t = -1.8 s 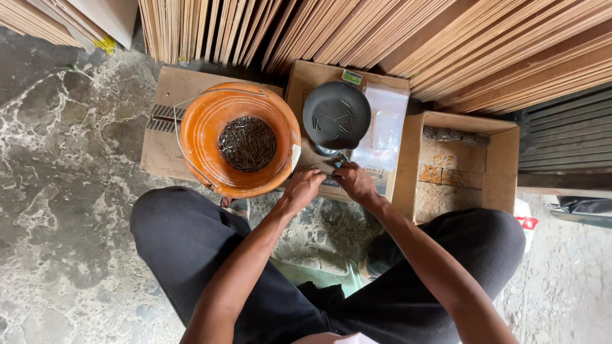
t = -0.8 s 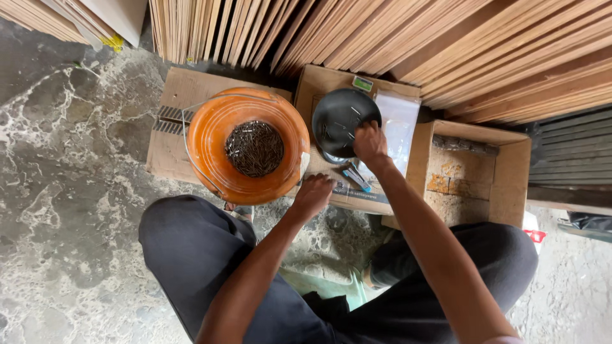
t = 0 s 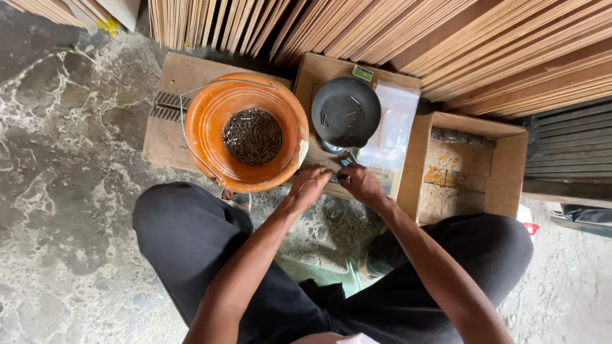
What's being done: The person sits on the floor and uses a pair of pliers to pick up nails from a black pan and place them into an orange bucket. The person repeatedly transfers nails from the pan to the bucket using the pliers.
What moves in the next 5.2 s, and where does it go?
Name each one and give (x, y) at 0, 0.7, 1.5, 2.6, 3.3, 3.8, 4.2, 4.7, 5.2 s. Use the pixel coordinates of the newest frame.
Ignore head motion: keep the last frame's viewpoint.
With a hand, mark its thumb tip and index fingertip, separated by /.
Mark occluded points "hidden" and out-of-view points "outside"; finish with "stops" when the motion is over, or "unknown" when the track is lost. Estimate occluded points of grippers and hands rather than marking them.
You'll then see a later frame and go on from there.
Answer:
small bunch of steel nails: (324, 119) (324, 119) (324, 119) (324, 119) (324, 119) (324, 119) (331, 122) (358, 149) (340, 175)
right hand: (338, 183)/(339, 180) (341, 180)/(341, 178) (356, 130)/(354, 123) (336, 179)/(336, 175) (337, 183)/(337, 178) (330, 128)/(335, 124) (331, 133)/(337, 130) (349, 153)/(350, 149) (340, 180)/(339, 177)

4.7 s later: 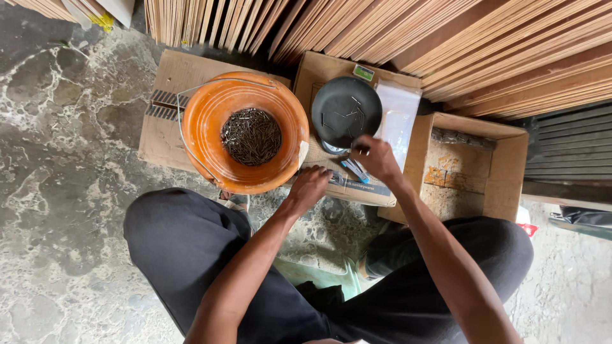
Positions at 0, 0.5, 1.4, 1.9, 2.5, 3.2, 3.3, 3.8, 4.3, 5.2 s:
small bunch of steel nails: (360, 150) (340, 175) hidden hidden hidden hidden hidden hidden hidden hidden
right hand: (350, 153)/(351, 149) (340, 181)/(339, 177) (348, 136)/(352, 124) (328, 132)/(335, 130) (339, 176)/(337, 170) (344, 174)/(342, 173) (341, 178)/(345, 178) (360, 146)/(367, 151) (358, 120)/(363, 114) (337, 176)/(337, 173)

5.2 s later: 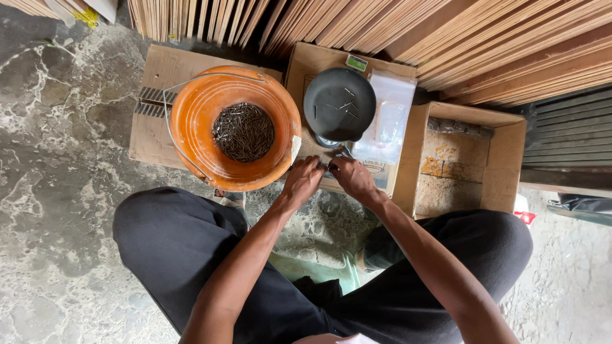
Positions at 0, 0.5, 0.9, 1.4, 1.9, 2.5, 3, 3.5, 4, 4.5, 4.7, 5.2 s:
steel nail: (344, 105) (344, 105) (344, 105) (344, 105) (344, 105) (344, 105) (344, 105) (344, 105) (340, 107) (337, 108) (338, 118) (342, 147)
steel nail: (331, 105) (331, 105) (331, 105) (331, 105) (331, 105) (331, 105) (331, 105) (331, 105) (331, 105) (331, 105) (331, 105) (341, 148)
right hand: (332, 172)/(331, 169) (329, 173)/(332, 168) (352, 124)/(354, 110) (347, 122)/(358, 102) (336, 165)/(335, 160) (334, 174)/(332, 173) (329, 172)/(329, 173) (332, 173)/(331, 172) (349, 126)/(348, 123) (337, 116)/(342, 106) (335, 116)/(340, 109) (333, 154)/(340, 152)

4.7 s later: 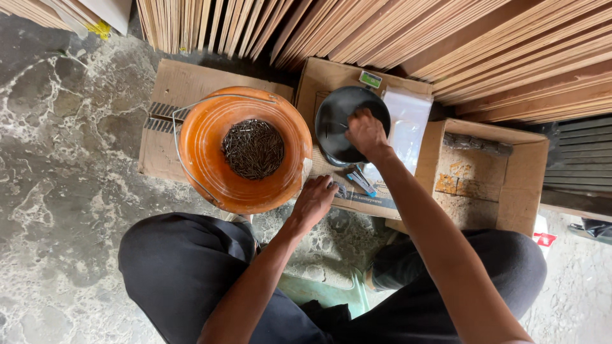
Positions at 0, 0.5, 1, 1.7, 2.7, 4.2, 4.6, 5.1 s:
steel nail: (352, 137) (356, 169) hidden hidden hidden hidden hidden hidden
steel nail: (342, 125) (354, 170) hidden hidden hidden hidden hidden hidden
right hand: (348, 133)/(353, 126) (345, 175)/(352, 172) (337, 192)/(342, 192) (343, 194)/(343, 194) (357, 192)/(348, 191) (353, 136)/(362, 132) (341, 195)/(347, 193) (339, 199)/(344, 197)

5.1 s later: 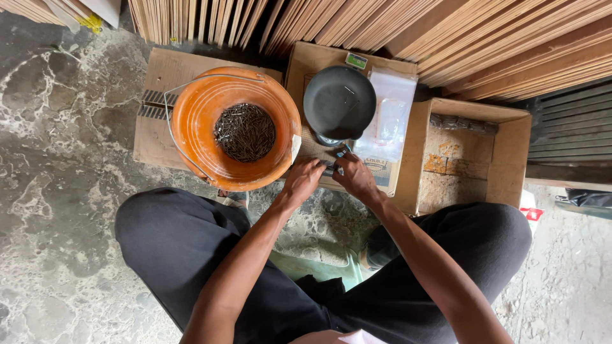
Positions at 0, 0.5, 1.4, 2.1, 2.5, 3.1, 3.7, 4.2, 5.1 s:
steel nail: (349, 90) (349, 90) (349, 90) (349, 90) (349, 90) (349, 90) (349, 89) (351, 108) hidden
right hand: (328, 173)/(333, 171) (328, 168)/(329, 166) (354, 103)/(351, 102) (342, 141)/(343, 138) (338, 170)/(334, 165) (335, 169)/(334, 165) (351, 97)/(354, 92) (349, 114)/(351, 108) (334, 164)/(334, 161)

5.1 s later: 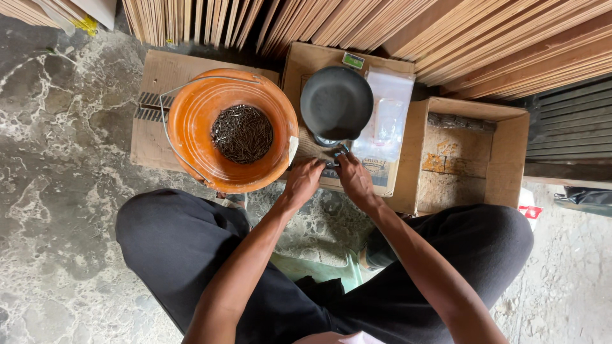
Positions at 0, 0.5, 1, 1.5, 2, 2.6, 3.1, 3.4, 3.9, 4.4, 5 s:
left hand: (315, 174)/(323, 170) (322, 173)/(327, 170) (325, 180)/(322, 168) (324, 185)/(321, 182) (322, 175)/(322, 179) (331, 164)/(330, 161) (328, 167)/(332, 166) (331, 166)/(334, 165) (331, 178)/(336, 171) (327, 179)/(340, 168) (337, 173)/(336, 169)
right hand: (332, 164)/(332, 162) (336, 170)/(338, 168) (336, 172)/(338, 173) (331, 175)/(334, 181) (332, 174)/(337, 181) (341, 163)/(338, 166) (335, 165)/(338, 170) (333, 173)/(332, 161) (331, 171)/(333, 168) stops

